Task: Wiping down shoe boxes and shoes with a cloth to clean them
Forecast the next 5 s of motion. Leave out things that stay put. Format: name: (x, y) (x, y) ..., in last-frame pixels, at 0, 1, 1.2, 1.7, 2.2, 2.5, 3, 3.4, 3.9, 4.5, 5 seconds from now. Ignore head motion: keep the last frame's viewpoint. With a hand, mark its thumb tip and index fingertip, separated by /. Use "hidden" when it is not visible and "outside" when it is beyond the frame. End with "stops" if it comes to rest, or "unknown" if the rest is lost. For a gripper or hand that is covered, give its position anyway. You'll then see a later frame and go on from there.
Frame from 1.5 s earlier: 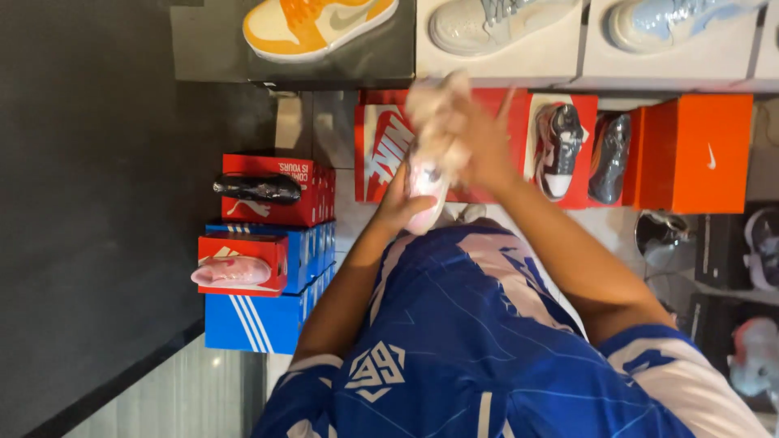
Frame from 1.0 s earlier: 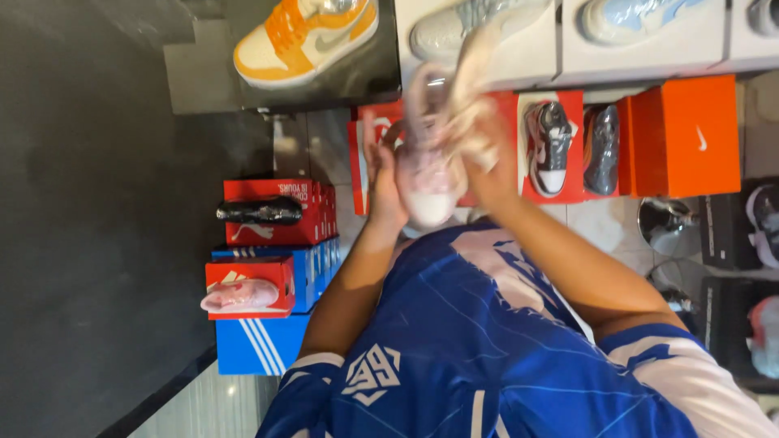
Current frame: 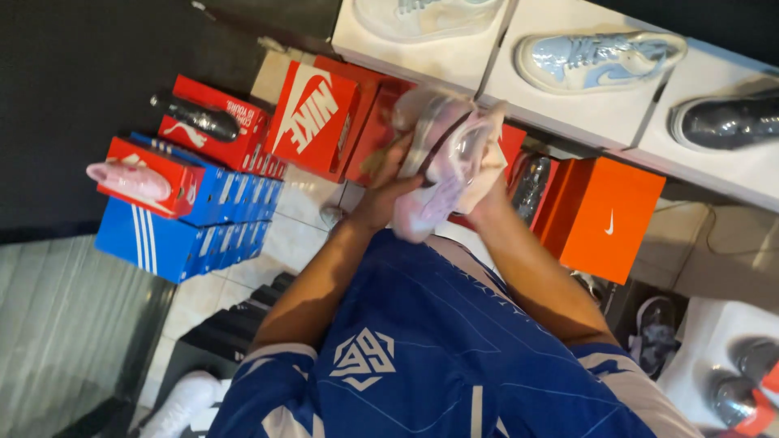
pale peach cloth: (487, 164) (415, 197) (429, 197) (396, 178) (311, 151) (277, 133) (292, 55) (292, 85) (355, 116) (377, 123) (368, 120)
small pale pink sneaker with dark swoosh: (441, 164) (362, 145) (390, 150) (399, 143) stops
red Nike shoe box with white logo: (314, 117) (314, 117) (314, 117) (315, 116) (314, 126) (304, 139) (283, 148) (297, 162) (336, 160) (356, 184) (318, 149)
left hand: (415, 174)/(407, 132) (364, 122)/(348, 112) (405, 130)/(385, 125) (362, 111)/(357, 98) (288, 126)/(288, 122) (272, 141)/(268, 131) (249, 165)/(244, 127) (255, 194)/(240, 147) (295, 197)/(272, 158) (310, 228)/(304, 198) (284, 204)/(270, 186)
right hand: (441, 145)/(444, 125) (421, 198)/(409, 180) (428, 195)/(429, 184) (391, 174)/(397, 167) (308, 144)/(315, 132) (277, 139)/(279, 119) (283, 88)/(284, 49) (282, 90)/(299, 92) (343, 157)/(351, 120) (390, 137)/(390, 99) (386, 162)/(382, 123)

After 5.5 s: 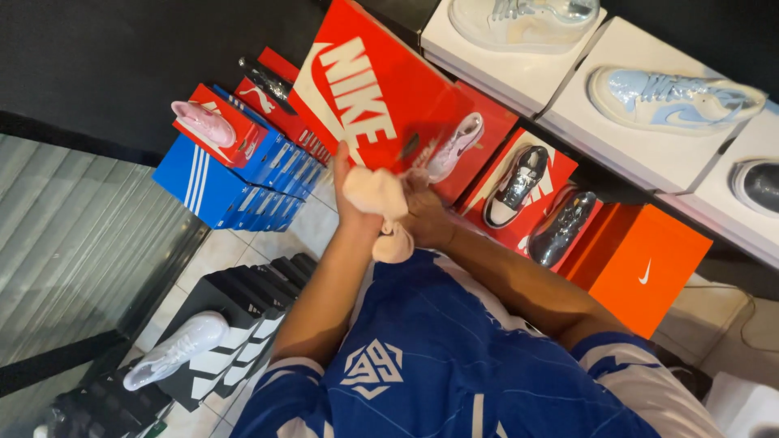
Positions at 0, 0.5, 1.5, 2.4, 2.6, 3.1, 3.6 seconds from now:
pale peach cloth: (380, 207) (514, 115) (481, 140) (413, 107) (406, 183) (488, 111) (524, 136)
red Nike shoe box with white logo: (365, 91) (383, 112) (487, 163) (506, 144) (503, 145) (481, 174) (492, 181)
left hand: (335, 144)/(366, 141) (357, 150)/(335, 137) (468, 226)/(441, 134) (431, 181)/(425, 162) (410, 195)/(419, 194) (511, 165)/(499, 158) (527, 187)/(534, 171)
right hand: (397, 208)/(396, 200) (511, 108)/(525, 94) (528, 168)/(523, 153) (560, 161)/(530, 159) (557, 163)/(531, 165) (549, 170)/(531, 171) (586, 222)/(569, 213)

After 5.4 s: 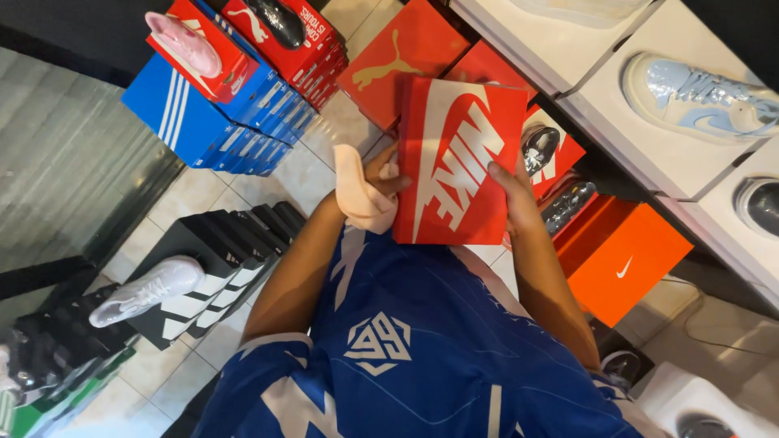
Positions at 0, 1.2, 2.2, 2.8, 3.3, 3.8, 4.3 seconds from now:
pale peach cloth: (362, 192) (173, 173) (156, 150) (459, 143) (415, 124) (216, 125) (152, 120)
small pale pink sneaker with dark swoosh: hidden (463, 103) (463, 103) (463, 103) (412, 80) (162, 91) (135, 94)
red Nike shoe box with white logo: (460, 162) (163, 108) (151, 100) stops
left hand: (391, 168)/(399, 144) (161, 137)/(156, 136) (142, 140)/(135, 135) (442, 134)/(440, 106) (412, 117)/(399, 84) (192, 103)/(162, 99) (154, 100)/(128, 101)
right hand: (496, 167)/(514, 140) (196, 108)/(198, 90) (217, 128)/(207, 108) (469, 131)/(479, 122) (421, 116)/(419, 103) (212, 116)/(199, 97) (144, 110)/(144, 103)

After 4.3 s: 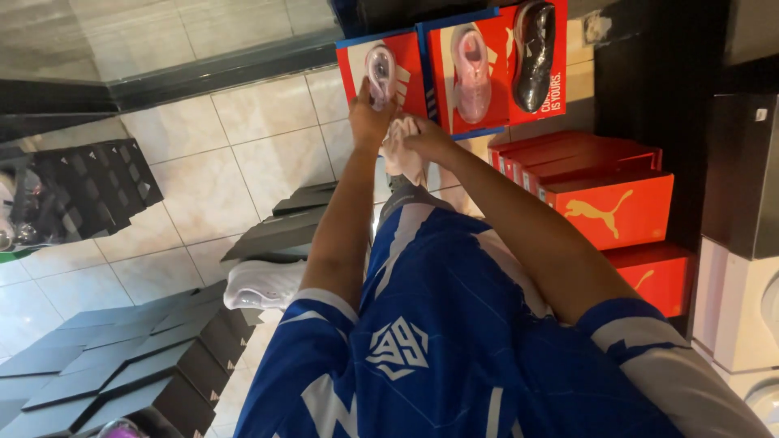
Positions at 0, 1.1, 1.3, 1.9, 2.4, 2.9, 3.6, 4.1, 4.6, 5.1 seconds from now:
pale peach cloth: (403, 148) (479, 255) (465, 285) (380, 322) (320, 359) outside outside (193, 388) (226, 404) (260, 420)
small pale pink sneaker with dark swoosh: (381, 80) (397, 76) stops
white sneaker: (265, 285) (265, 285) (265, 285) (285, 286) (276, 370) (232, 418) outside outside (263, 382) (279, 386)
left hand: (394, 100)/(364, 76) (495, 277)/(469, 256) (463, 312)/(442, 288) (303, 269)/(276, 276) (282, 378)/(268, 334) (276, 415)/(233, 384) outside/(196, 427) outside/(221, 430) outside (259, 415)/(280, 360)
right hand: (409, 142)/(400, 116) (483, 278)/(471, 255) (461, 289)/(451, 258) (376, 328)/(376, 296) (336, 374)/(319, 361) (287, 427)/outside outside (226, 394)/(223, 387) (281, 371)/(265, 348) outside/(253, 410)

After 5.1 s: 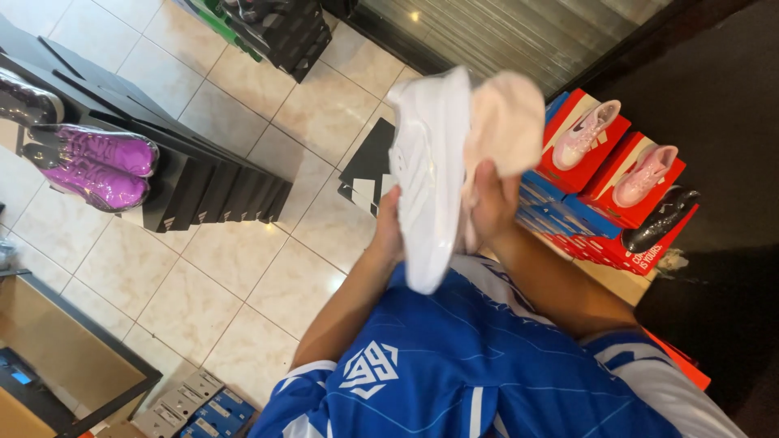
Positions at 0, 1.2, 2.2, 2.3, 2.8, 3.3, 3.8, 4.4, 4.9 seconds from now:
pale peach cloth: (503, 128) (477, 132) (575, 213) (585, 213) (610, 190) (612, 170) (510, 166) (414, 200) (391, 129)
white sneaker: (431, 174) (399, 175) (551, 113) (558, 109) (584, 102) (574, 128) stops
left hand: (384, 184)/(421, 174) (370, 174)/(385, 147) (546, 145)/(528, 110) (551, 143)/(537, 110) (574, 130)/(564, 100) (550, 142)/(532, 116) (406, 174)/(403, 164) (370, 151)/(362, 151) (363, 143)/(354, 138)
right hand: (480, 161)/(493, 123) (447, 165)/(472, 135) (584, 208)/(585, 203) (596, 210)/(593, 206) (619, 186)/(613, 179) (612, 173)/(619, 162) (519, 170)/(515, 147) (386, 202)/(381, 180) (366, 132)/(367, 112)

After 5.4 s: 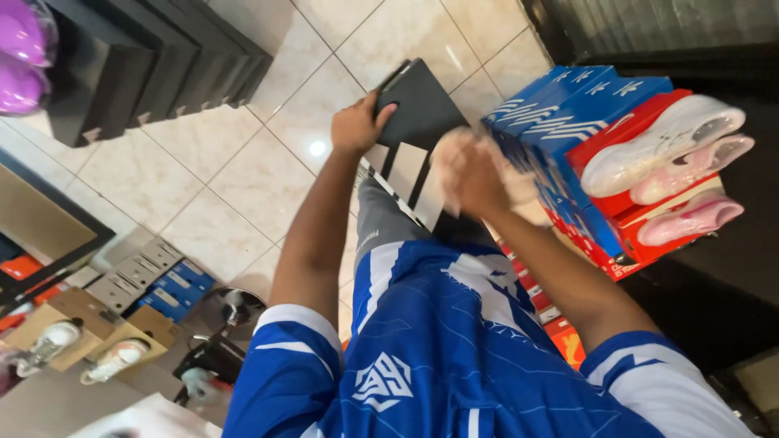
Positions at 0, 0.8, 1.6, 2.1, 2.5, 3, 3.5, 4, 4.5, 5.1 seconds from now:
pale peach cloth: (469, 168) (501, 177) (488, 210) (460, 256) (405, 214) (360, 212) (350, 151) (350, 143) (322, 182) (444, 103)
black Adidas shoe box with white stripes: (420, 146) (420, 146) (443, 160) (432, 169) (439, 172) (438, 169) (442, 157) (430, 165) (424, 188) (439, 126)
left hand: (393, 105)/(374, 89) (396, 101)/(380, 91) (398, 107)/(385, 98) (387, 114)/(376, 103) (380, 137)/(372, 115) (364, 221)/(374, 185) (359, 149)/(358, 132) (357, 144)/(357, 134) (297, 114)/(330, 123) (444, 144)/(471, 113)
right hand: (457, 168)/(446, 152) (496, 175)/(509, 159) (492, 223)/(486, 211) (466, 278)/(474, 272) (437, 222)/(421, 227) (374, 212)/(371, 208) (453, 194)/(513, 188) (447, 197)/(505, 191) (554, 201)/(560, 187) (488, 165)/(527, 147)

